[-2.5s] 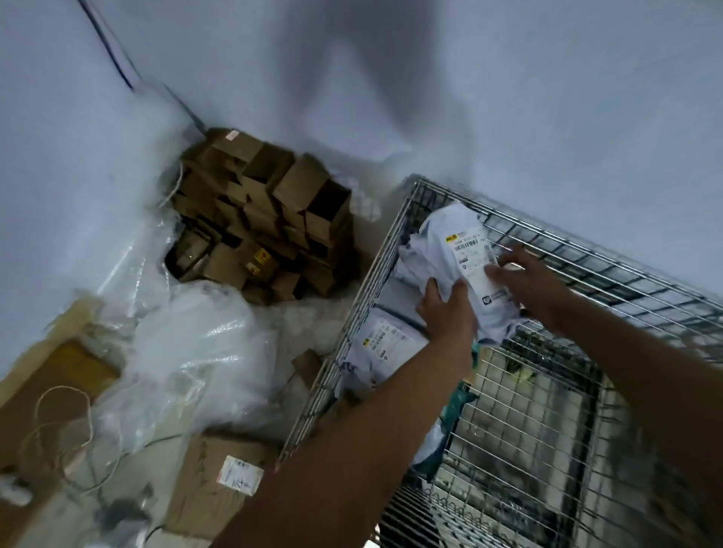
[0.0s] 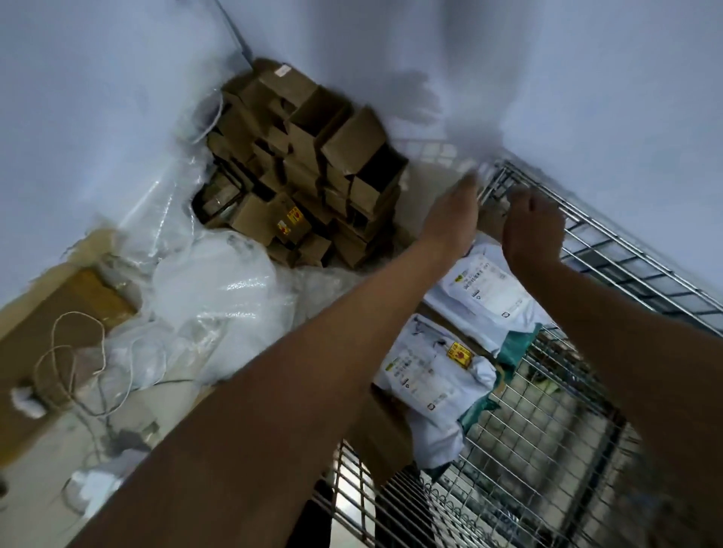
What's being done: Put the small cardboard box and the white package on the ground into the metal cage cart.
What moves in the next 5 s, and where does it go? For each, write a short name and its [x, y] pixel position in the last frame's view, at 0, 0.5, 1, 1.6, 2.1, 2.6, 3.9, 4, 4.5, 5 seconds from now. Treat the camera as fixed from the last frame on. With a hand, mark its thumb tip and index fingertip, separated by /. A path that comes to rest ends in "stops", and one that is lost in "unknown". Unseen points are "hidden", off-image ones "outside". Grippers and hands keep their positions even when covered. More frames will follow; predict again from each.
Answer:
small cardboard box: [323, 343] [323, 343] [323, 343] [324, 337] [311, 336] [292, 234] [440, 343] [434, 339] [424, 310] [448, 329]
left hand: [475, 179]/[489, 198] [225, 251]/[253, 255] [270, 346]/[290, 349] [306, 349]/[325, 351] [284, 346]/[304, 347] [254, 243]/[277, 244] [478, 388]/[474, 377] [472, 378]/[478, 373] [479, 303]/[477, 305] [368, 201]/[387, 216]
right hand: [523, 193]/[502, 208] [320, 232]/[326, 250] [335, 343]/[342, 350] [322, 352]/[331, 341] [313, 339]/[314, 335] [293, 229]/[302, 222] [492, 360]/[486, 336] [483, 360]/[481, 338] [497, 302]/[488, 289] [416, 204]/[397, 217]

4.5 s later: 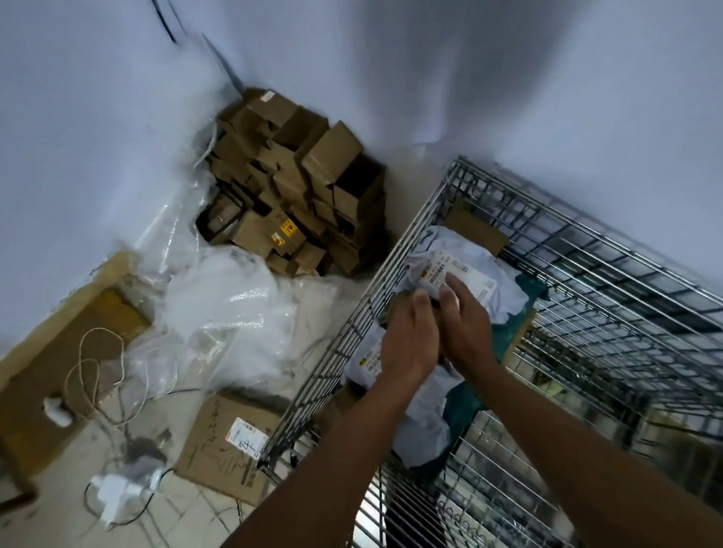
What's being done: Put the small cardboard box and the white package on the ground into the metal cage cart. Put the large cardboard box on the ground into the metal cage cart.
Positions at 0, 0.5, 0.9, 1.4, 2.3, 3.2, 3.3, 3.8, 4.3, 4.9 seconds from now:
small cardboard box: [401, 307] [425, 324] stops
large labeled cardboard box: [232, 444] [232, 444] [232, 444] [232, 444] [219, 435] [151, 323] [159, 292] [276, 172] [561, 259] [606, 482]
left hand: [421, 288]/[429, 292] [305, 198]/[333, 213] [134, 325]/[162, 326] [148, 451]/[172, 446] [200, 469]/[208, 481] [115, 364]/[97, 377] [119, 335]/[101, 348] [206, 194]/[178, 201] [487, 261]/[459, 242] [559, 461]/[537, 437]
right hand: [446, 288]/[444, 278] [349, 198]/[343, 213] [184, 287]/[189, 300] [192, 387]/[208, 383] [234, 417]/[238, 405] [175, 301]/[190, 288] [182, 273]/[202, 259] [325, 154]/[352, 151] [678, 301]/[696, 308] outside

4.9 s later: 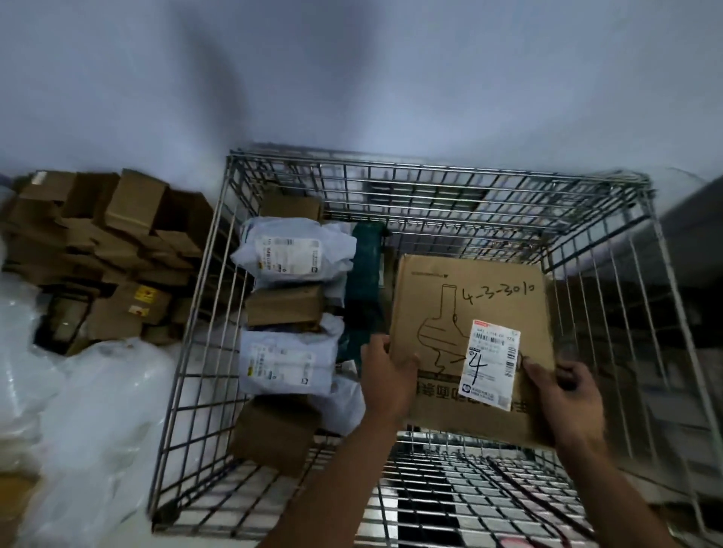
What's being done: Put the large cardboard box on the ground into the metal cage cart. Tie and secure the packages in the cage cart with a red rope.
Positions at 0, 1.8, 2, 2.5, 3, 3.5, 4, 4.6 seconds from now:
large labeled cardboard box: [472, 345] [433, 307] stops
red rope: [531, 506] [531, 506] [531, 506] [531, 506] outside outside [440, 460] [335, 288]
left hand: [417, 349]/[397, 342] [450, 287]/[461, 304] [483, 326]/[480, 333] [537, 417]/[524, 427] [530, 490]/[537, 493] [516, 436]/[533, 450] [425, 323]/[429, 319] [289, 123]/[308, 127]
right hand: [530, 361]/[548, 361] [458, 307]/[457, 303] [480, 330]/[475, 339] [523, 439]/[527, 446] [561, 511]/[553, 513] [559, 514]/[545, 508] outside [360, 371]/[349, 391]

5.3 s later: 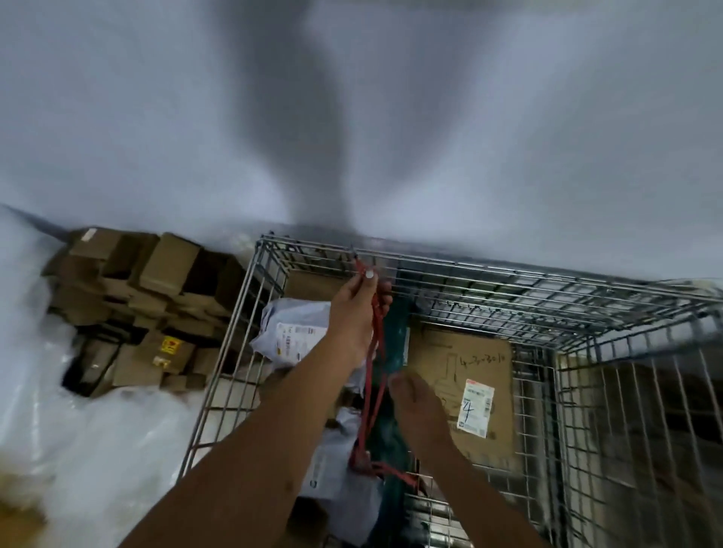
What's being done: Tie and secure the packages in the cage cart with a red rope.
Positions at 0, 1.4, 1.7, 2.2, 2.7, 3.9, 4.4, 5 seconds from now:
red rope: [368, 395] [388, 391] [386, 395] [390, 390] [389, 386] [390, 382] [383, 359] [349, 287]
left hand: [374, 276]/[384, 278] [383, 324]/[393, 321] [380, 327]/[382, 334] [354, 304]/[359, 287] [362, 280]/[366, 281] [365, 271]/[371, 278] [322, 291]/[333, 296] [247, 392]/[260, 392]
right hand: [394, 374]/[387, 388] [394, 291]/[393, 295] [375, 316]/[373, 313] [395, 300]/[391, 307] [389, 276]/[386, 280] [381, 277]/[377, 273] [383, 281]/[387, 282] [375, 292]/[369, 295]

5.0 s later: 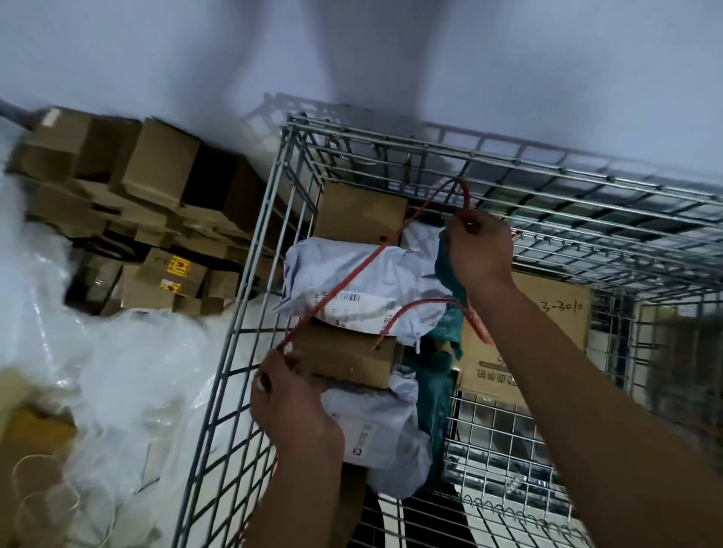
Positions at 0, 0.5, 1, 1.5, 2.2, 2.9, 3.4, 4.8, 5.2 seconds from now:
red rope: [424, 209] [450, 191] [461, 190] [460, 238] [449, 309] [463, 300] [464, 289] [480, 211] [453, 228]
left hand: [278, 350]/[295, 348] [291, 438]/[302, 428] outside outside/[330, 530] outside outside outside [525, 541]/outside [538, 494]/[540, 490]
right hand: [454, 218]/[445, 223] [443, 259]/[437, 264] [448, 326]/[450, 328] [362, 536]/[367, 530] [524, 534]/[505, 510] outside outside/[508, 547] [571, 517]/[558, 512] [535, 489]/[528, 492]

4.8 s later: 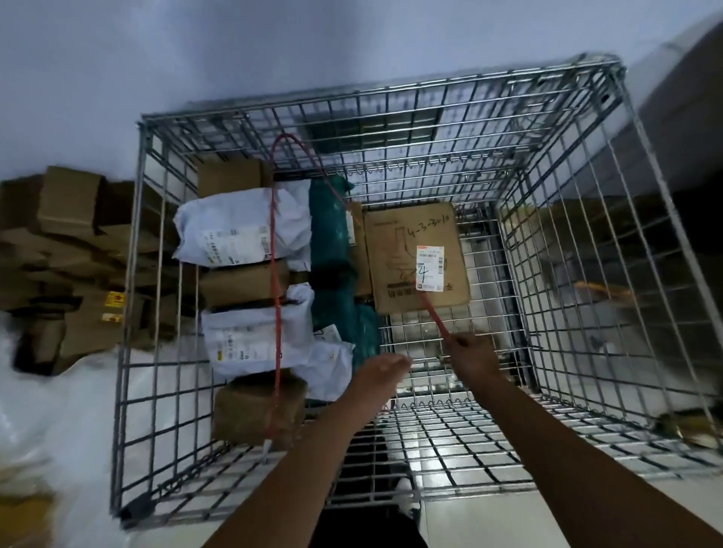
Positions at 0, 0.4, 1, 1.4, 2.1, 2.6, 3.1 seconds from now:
red rope: [296, 141] [314, 178] [318, 210] [337, 234] [329, 239] [338, 239] [332, 220]
left hand: [409, 360]/[414, 370] [442, 352]/[445, 350] [432, 341]/[433, 347] [437, 337]/[435, 342] [435, 358]/[437, 359] [441, 342]/[443, 348] [428, 322]/[430, 315]
right hand: [445, 339]/[441, 343] [440, 350]/[440, 357] [439, 352]/[436, 360] [485, 330]/[482, 334] [449, 383]/[449, 379] [418, 301]/[412, 302] [414, 300]/[413, 298]

